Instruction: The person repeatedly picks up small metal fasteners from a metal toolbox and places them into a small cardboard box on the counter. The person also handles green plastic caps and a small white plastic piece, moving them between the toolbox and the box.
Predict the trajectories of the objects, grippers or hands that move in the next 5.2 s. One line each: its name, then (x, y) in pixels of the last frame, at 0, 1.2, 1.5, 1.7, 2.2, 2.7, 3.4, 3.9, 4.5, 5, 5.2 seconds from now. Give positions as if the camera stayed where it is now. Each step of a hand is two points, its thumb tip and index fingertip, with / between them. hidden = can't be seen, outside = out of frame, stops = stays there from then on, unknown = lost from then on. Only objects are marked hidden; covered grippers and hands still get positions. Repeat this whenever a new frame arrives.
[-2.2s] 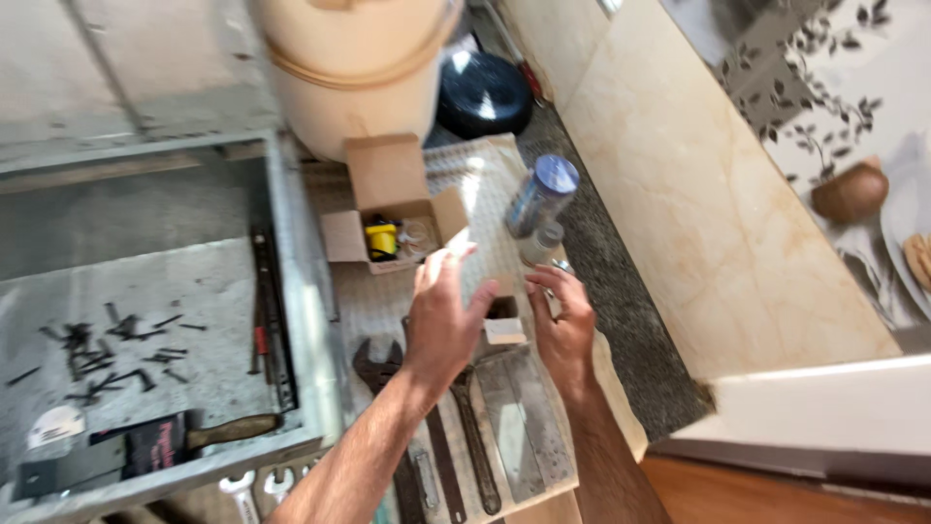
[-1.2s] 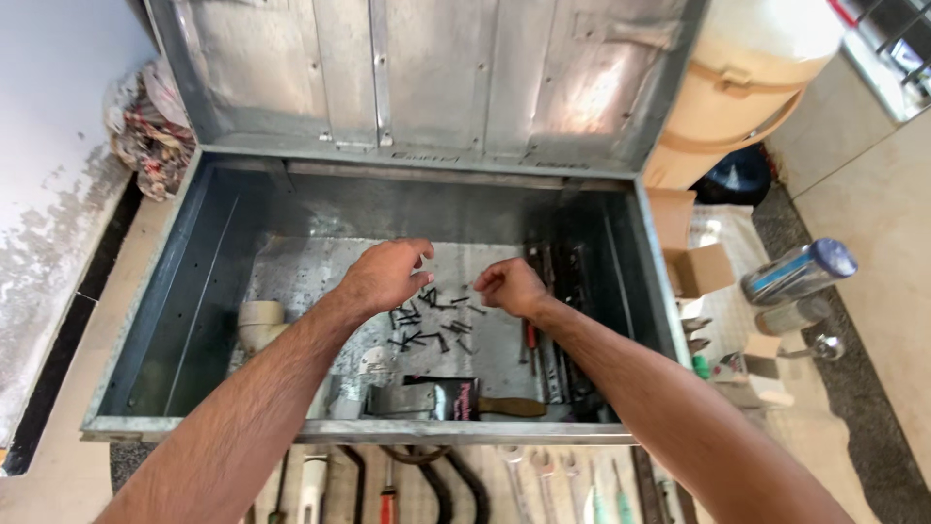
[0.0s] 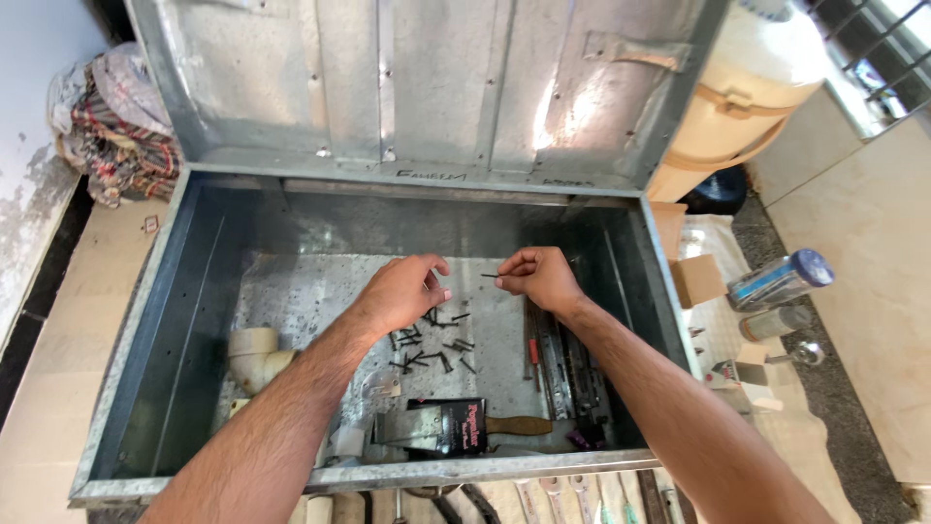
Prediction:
small black screw: (492, 275) (802, 360) (769, 382) hidden hidden hidden hidden hidden hidden hidden hidden
small black screw: (460, 316) (460, 316) (460, 316) (460, 316) (460, 316) (460, 316) (460, 316) (458, 319) (487, 266) (573, 285) (636, 305)
left hand: (448, 296)/(444, 276) (808, 375)/(795, 368) (785, 381)/(771, 374) (776, 379)/(764, 372) (780, 375)/(771, 367) (607, 326)/(602, 319) (424, 283)/(422, 272) (423, 286)/(424, 276) (441, 287)/(437, 273) (565, 290)/(556, 281) (628, 314)/(621, 302)
right hand: (499, 283)/(503, 275) (803, 370)/(798, 357) (764, 388)/(763, 376) (757, 383)/(754, 370) (769, 365)/(766, 351) (657, 326)/(655, 309) (467, 307)/(461, 300) (470, 323)/(466, 319) (499, 277)/(501, 269) (580, 296)/(578, 276) (642, 313)/(633, 295)

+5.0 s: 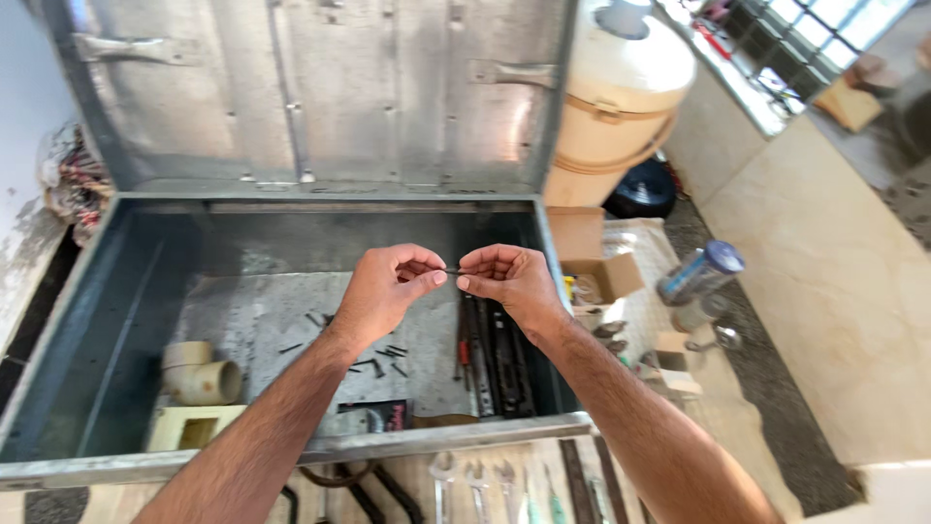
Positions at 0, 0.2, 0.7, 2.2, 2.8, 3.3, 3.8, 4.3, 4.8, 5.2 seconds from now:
small black screw: (452, 271) (505, 284) (663, 313) hidden hidden hidden hidden hidden hidden hidden
small black screw: (357, 313) (357, 313) (357, 313) (357, 313) (357, 313) (357, 313) (366, 311) (341, 287) (340, 276) (433, 287)
left hand: (444, 276)/(440, 270) (497, 291)/(494, 282) (650, 332)/(637, 320) (616, 313)/(608, 303) (356, 295)/(352, 289) (309, 304)/(312, 292) (306, 310)/(309, 295) (302, 303)/(304, 286) (332, 284)/(334, 283) (429, 295)/(424, 289)
right hand: (464, 282)/(465, 265) (516, 292)/(513, 278) (672, 323)/(665, 313) (673, 322)/(678, 312) (456, 280)/(460, 263) (378, 308)/(377, 298) (370, 323)/(379, 319) (349, 296)/(354, 295) (349, 286)/(354, 277) (445, 289)/(441, 294)

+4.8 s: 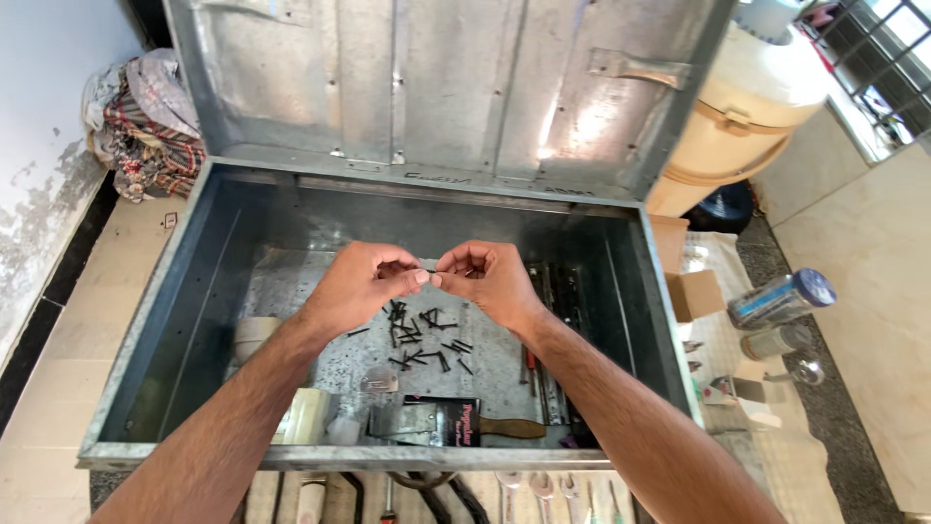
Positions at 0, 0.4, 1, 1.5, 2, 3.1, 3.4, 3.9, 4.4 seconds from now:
small black screw: (431, 271) (544, 299) (808, 382) (764, 393) (759, 397) hidden hidden hidden hidden
left hand: (422, 278)/(419, 276) (537, 308)/(527, 298) (797, 392)/(778, 380) (731, 402)/(726, 390) (719, 394)/(724, 386) (545, 315)/(540, 310) (426, 295)/(425, 283) (401, 317)/(408, 300) (399, 319)/(408, 301)
right hand: (436, 281)/(439, 271) (553, 302)/(543, 305) (803, 376)/(786, 371) (772, 395)/(766, 392) (746, 392)/(738, 386) (648, 325)/(642, 314) (504, 297)/(506, 287) (473, 345)/(468, 337) (471, 344)/(469, 340)

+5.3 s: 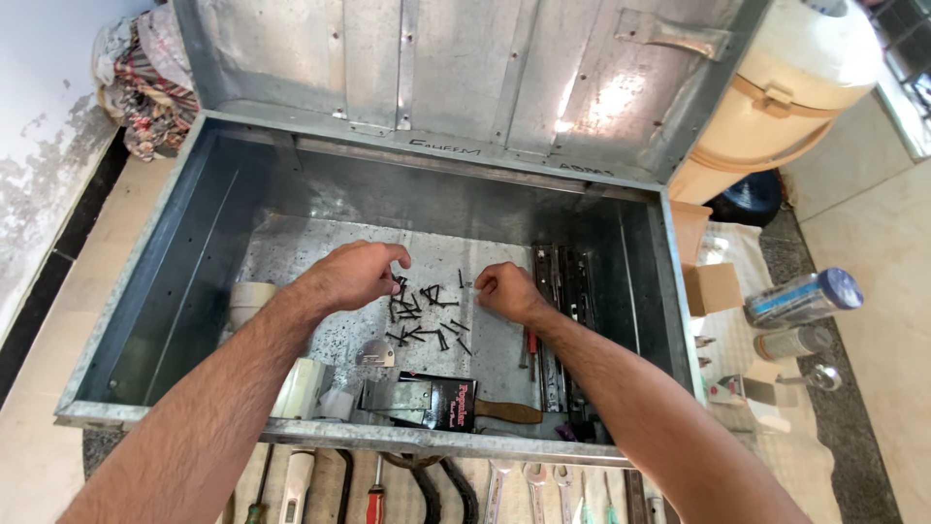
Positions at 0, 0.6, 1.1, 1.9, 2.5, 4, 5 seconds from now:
small black screw: (460, 278) (466, 281) (485, 249) (900, 402) (800, 413) hidden hidden
left hand: (398, 292)/(403, 268) (400, 284)/(404, 262) (476, 236)/(478, 245) (878, 390)/(862, 386) (768, 416)/(758, 400) (398, 279)/(399, 266) (395, 285)/(404, 271)
right hand: (480, 298)/(480, 287) (473, 290)/(476, 287) (491, 262)/(495, 248) (893, 413)/(892, 399) (789, 416)/(787, 407) (476, 302)/(474, 287) (466, 313)/(464, 307)

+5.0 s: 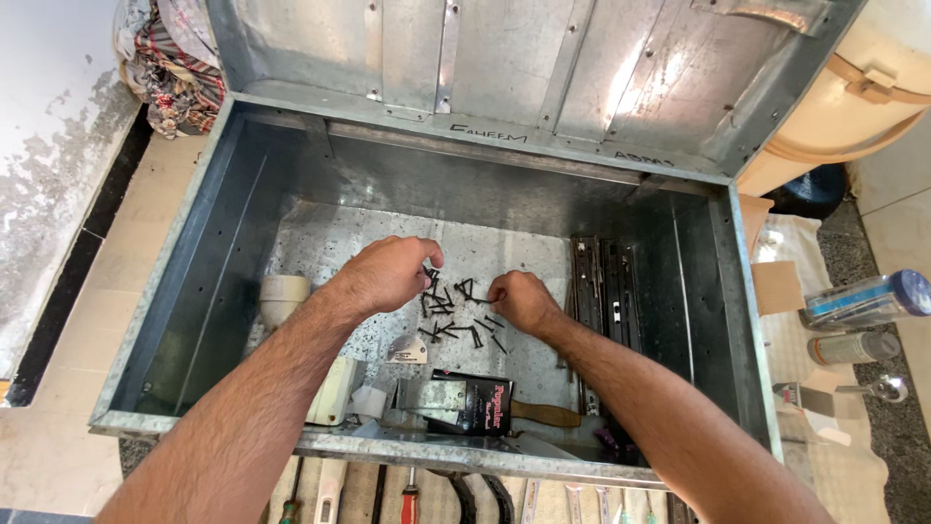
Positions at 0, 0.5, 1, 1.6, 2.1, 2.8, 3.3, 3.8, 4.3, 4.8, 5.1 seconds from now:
small black screw: (482, 301) (481, 283) (489, 265) (731, 334) outside (825, 412) hidden hidden hidden hidden hidden
left hand: (425, 282)/(435, 266) (434, 285)/(437, 264) (477, 259)/(472, 271) (724, 346)/(721, 332) outside (798, 417)/(798, 404) (879, 438)/(873, 416) (682, 337)/(678, 324) (443, 277)/(440, 264) stops
right hand: (494, 309)/(491, 302) (490, 289)/(489, 280) (503, 274)/(506, 262) (738, 356)/(735, 323) outside (824, 418)/(828, 405) (878, 412)/(880, 402) (776, 364)/(778, 344) (511, 304)/(510, 289) (487, 318)/(489, 305) (486, 316)/(489, 310)

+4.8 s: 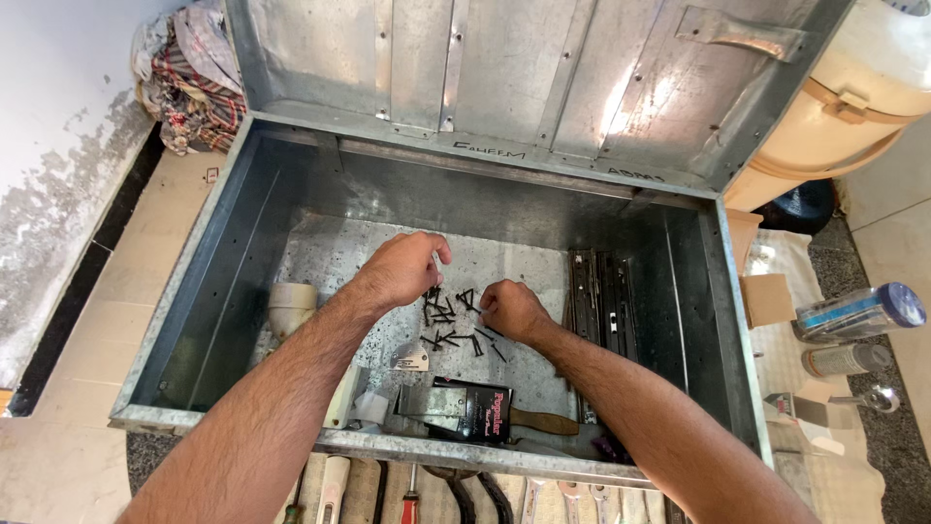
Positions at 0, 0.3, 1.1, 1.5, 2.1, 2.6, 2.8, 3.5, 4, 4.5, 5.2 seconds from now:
small black screw: (477, 310) (478, 309) (473, 267) (478, 258) (608, 277) (848, 386) (883, 408) (815, 417) hidden hidden hidden
left hand: (439, 276)/(442, 265) (439, 277)/(442, 262) (444, 278)/(443, 258) (467, 257)/(470, 252) (595, 281)/(593, 273) (838, 401)/(838, 386) (878, 443)/(877, 427) (831, 444)/(835, 434) (883, 462)/(885, 449) (661, 356)/(658, 341) (439, 271)/(440, 261)
right hand: (484, 321)/(486, 310) (483, 320)/(487, 314) (484, 275)/(486, 268) (491, 266)/(487, 252) (617, 305)/(611, 272) (855, 404)/(853, 378) (891, 426)/(896, 412) (816, 424)/(818, 410) (875, 423)/(880, 406) (742, 361)/(746, 344) (486, 301)/(485, 289)

